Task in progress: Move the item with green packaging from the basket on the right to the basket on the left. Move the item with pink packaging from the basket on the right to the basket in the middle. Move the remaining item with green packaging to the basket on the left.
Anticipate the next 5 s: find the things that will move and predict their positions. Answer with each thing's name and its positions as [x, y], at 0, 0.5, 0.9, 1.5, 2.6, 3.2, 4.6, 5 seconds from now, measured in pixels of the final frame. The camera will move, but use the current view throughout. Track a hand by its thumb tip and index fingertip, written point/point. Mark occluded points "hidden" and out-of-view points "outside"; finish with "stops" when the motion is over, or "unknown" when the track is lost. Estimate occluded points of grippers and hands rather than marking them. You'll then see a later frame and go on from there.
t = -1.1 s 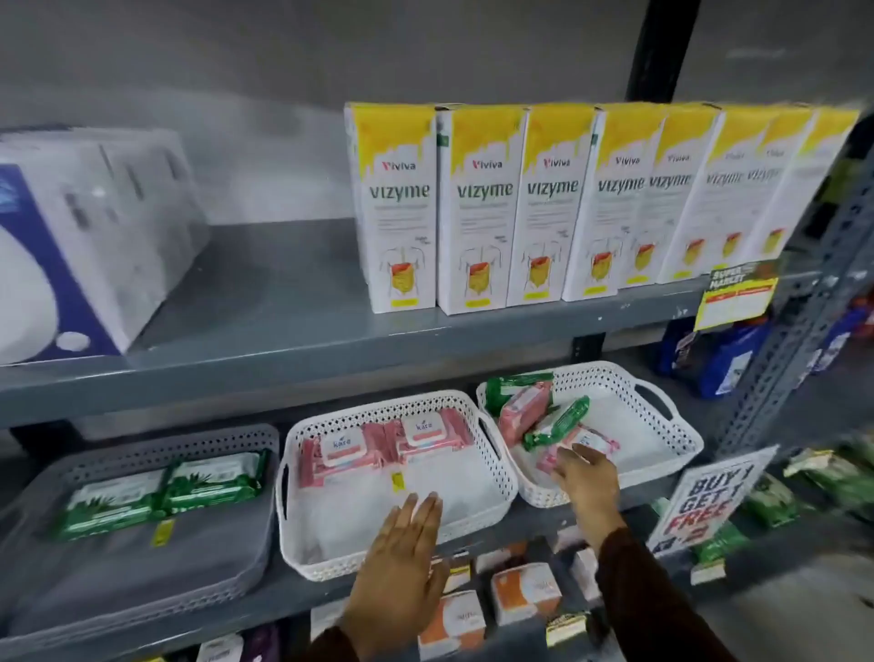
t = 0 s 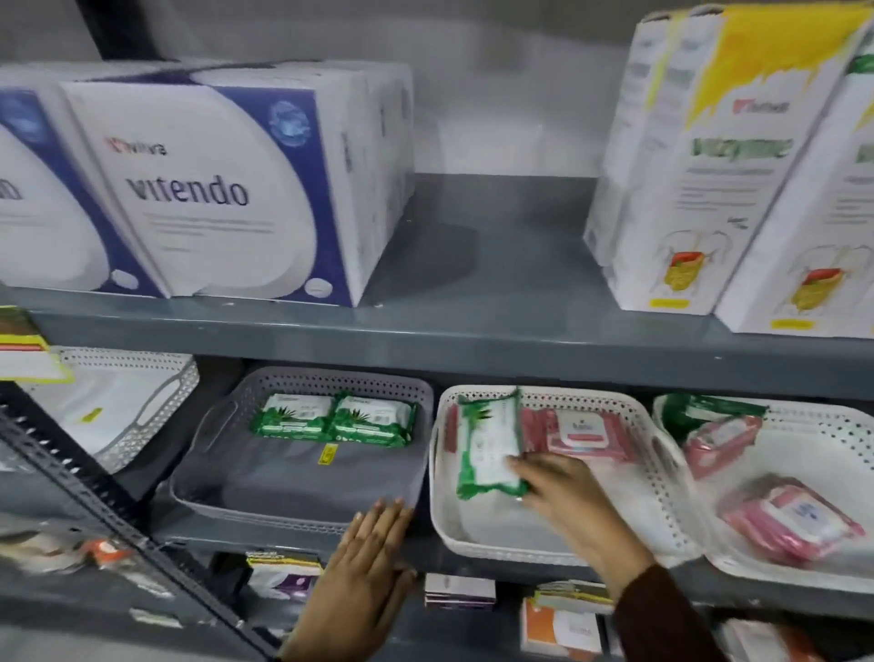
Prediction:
green wipes pack: [490, 444] [354, 443] [359, 451] stops
pink Kara wipes pack: [721, 444] [721, 444] [721, 444] [737, 463] [588, 470] stops
pink Kara wipes pack: [795, 521] [795, 521] [795, 521] [795, 521] [795, 521] [766, 493] [500, 472] [500, 472]
green wipes pack: [710, 412] [710, 412] [710, 412] [710, 412] [710, 412] [710, 412] [685, 458] [713, 480]
left hand: [412, 568]/[409, 519] [328, 548]/[333, 517] [449, 552]/[454, 524] [621, 582]/[615, 538] [580, 561]/[573, 528] [568, 560]/[559, 523] [559, 556]/[529, 519] [547, 570]/[535, 514]
right hand: [506, 468]/[503, 467] [378, 471]/[357, 446] [504, 429]/[501, 403] [703, 448]/[727, 450] [614, 462]/[621, 448] [759, 498]/[813, 475] [739, 487]/[717, 469] [719, 506]/[748, 483]

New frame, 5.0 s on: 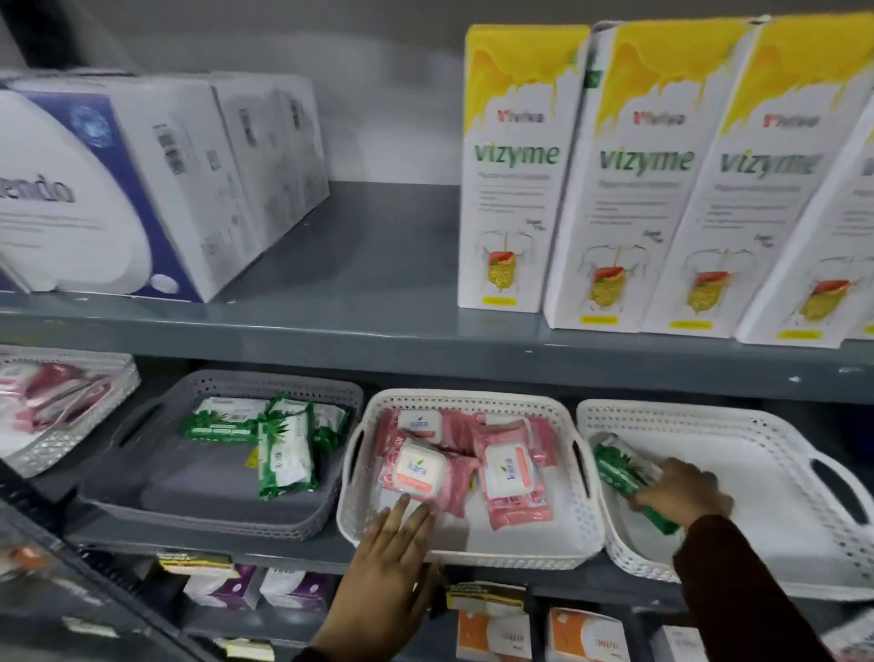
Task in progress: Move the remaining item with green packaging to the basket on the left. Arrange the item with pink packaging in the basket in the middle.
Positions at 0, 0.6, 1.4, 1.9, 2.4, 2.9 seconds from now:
pink Kara wipes pack: [509, 475] [509, 475] [509, 475] [499, 468] [507, 494] [505, 500]
pink Kara wipes pack: [427, 474] [427, 474] [427, 474] [435, 479] [431, 482] [424, 492]
green wipes pack: [632, 482] [358, 414] [203, 450] stops
left hand: [437, 568]/[434, 513] [192, 541]/[191, 497] [199, 512]/[188, 544] [422, 483]/[436, 439] [423, 484]/[428, 449] [410, 491]/[424, 461]
right hand: [627, 506]/[659, 483] [348, 459]/[366, 413] [262, 442]/[263, 436] [476, 469]/[512, 443] [504, 513]/[493, 465] [512, 508]/[510, 465]

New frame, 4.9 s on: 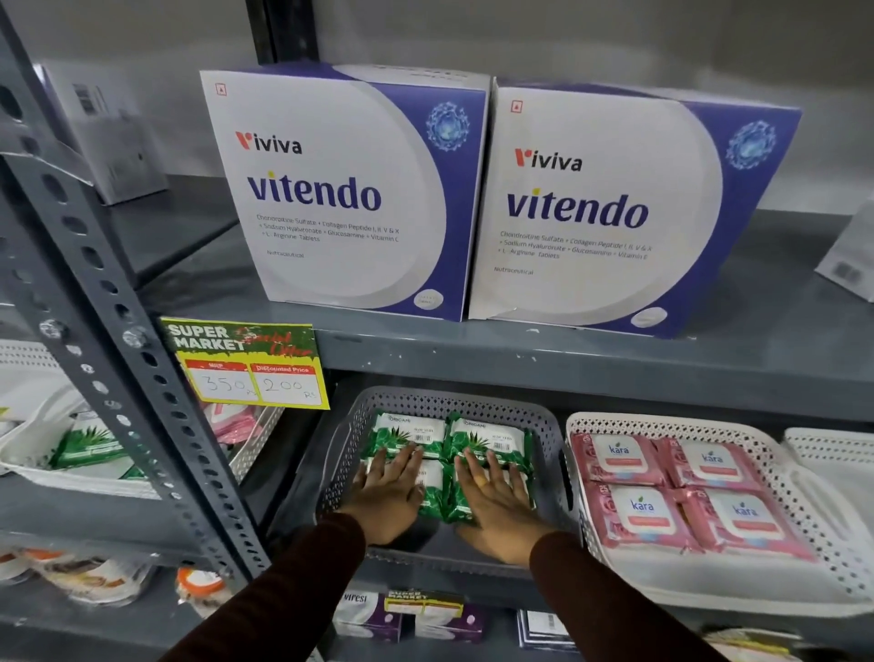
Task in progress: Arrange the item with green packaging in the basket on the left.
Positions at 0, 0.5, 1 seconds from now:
pink Kara wipes pack: [640, 515] [640, 515] [662, 518]
left hand: [422, 483]/[420, 443] [423, 467]/[410, 425] [645, 533]/[657, 515]
right hand: [456, 523]/[459, 457] [469, 482]/[482, 431] [746, 546]/[732, 520]

